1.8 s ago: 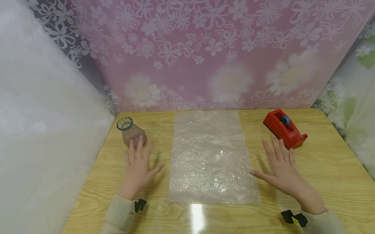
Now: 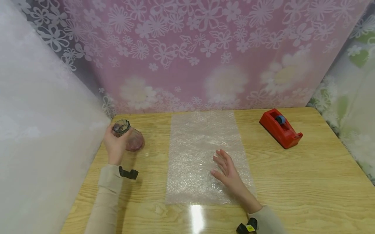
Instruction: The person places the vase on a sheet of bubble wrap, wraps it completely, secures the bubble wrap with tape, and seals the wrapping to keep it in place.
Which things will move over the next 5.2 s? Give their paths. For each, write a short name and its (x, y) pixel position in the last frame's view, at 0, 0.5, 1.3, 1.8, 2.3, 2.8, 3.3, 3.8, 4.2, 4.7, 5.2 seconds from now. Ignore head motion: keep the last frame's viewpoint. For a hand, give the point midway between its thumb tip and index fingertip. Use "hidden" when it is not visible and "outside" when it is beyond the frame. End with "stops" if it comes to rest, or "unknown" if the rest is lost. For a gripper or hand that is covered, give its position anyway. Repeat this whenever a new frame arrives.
purple and blue glass vase: (130, 136) (131, 134) (154, 140) (181, 154) (202, 163) (207, 167) (212, 174) (210, 179) stops
left hand: (131, 125) (131, 122) (155, 129) (180, 144) (194, 153) (195, 159) (201, 165) (200, 173) (202, 176) (202, 180) (205, 181)
right hand: (220, 159) (221, 159) (221, 160) (221, 162) (223, 162) (222, 165) (228, 169) (225, 174) (224, 176) stops

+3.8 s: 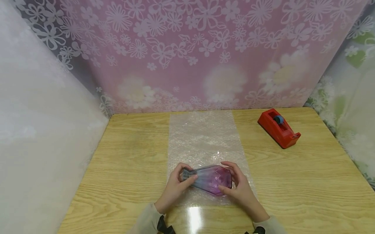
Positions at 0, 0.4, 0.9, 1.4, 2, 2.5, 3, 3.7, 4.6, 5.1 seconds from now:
left hand: (199, 173) (201, 176) (200, 180) (203, 181) (225, 192) (226, 185) (228, 182) (228, 183) (226, 183) (226, 186)
right hand: (224, 173) (223, 176) (223, 178) (225, 177) (225, 177) (225, 176) (226, 173) (226, 185) stops

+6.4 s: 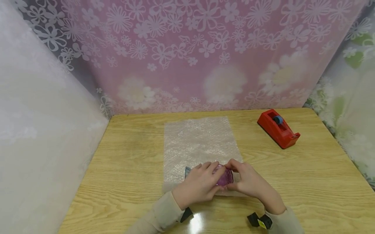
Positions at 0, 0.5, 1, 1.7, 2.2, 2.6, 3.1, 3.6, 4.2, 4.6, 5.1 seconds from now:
left hand: (228, 177) (221, 176) (217, 173) (216, 179) (223, 183) (223, 182) stops

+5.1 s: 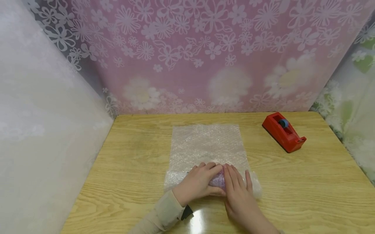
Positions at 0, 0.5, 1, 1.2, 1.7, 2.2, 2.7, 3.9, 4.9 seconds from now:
left hand: (228, 183) (226, 182) (228, 183) (228, 184) (228, 179) (228, 177) (226, 181) (221, 179) (219, 183)

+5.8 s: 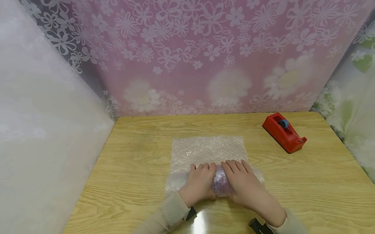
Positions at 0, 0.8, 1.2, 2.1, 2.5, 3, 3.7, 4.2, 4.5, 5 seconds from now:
purple and blue glass vase: (212, 181) (211, 179) (212, 178) (212, 174) stops
left hand: (218, 184) (218, 179) (220, 180) (218, 175) (218, 174) (219, 176) (218, 178) (219, 177) stops

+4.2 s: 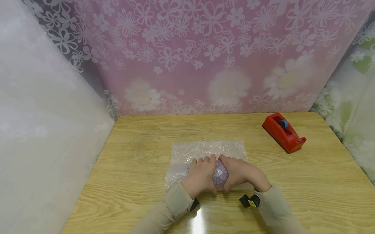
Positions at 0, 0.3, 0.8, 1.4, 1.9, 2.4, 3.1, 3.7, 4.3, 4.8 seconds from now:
purple and blue glass vase: (211, 175) (210, 175) (211, 173) (211, 170) (212, 170) (212, 175) (212, 175) (212, 172) (212, 170) (212, 167)
left hand: (218, 176) (219, 176) (220, 174) (218, 172) (219, 172) (220, 176) (220, 177) (221, 173) stops
right hand: (225, 178) (224, 177) (224, 174) (226, 173) (226, 170) (228, 175) (228, 176) (227, 174) (227, 171) (225, 169)

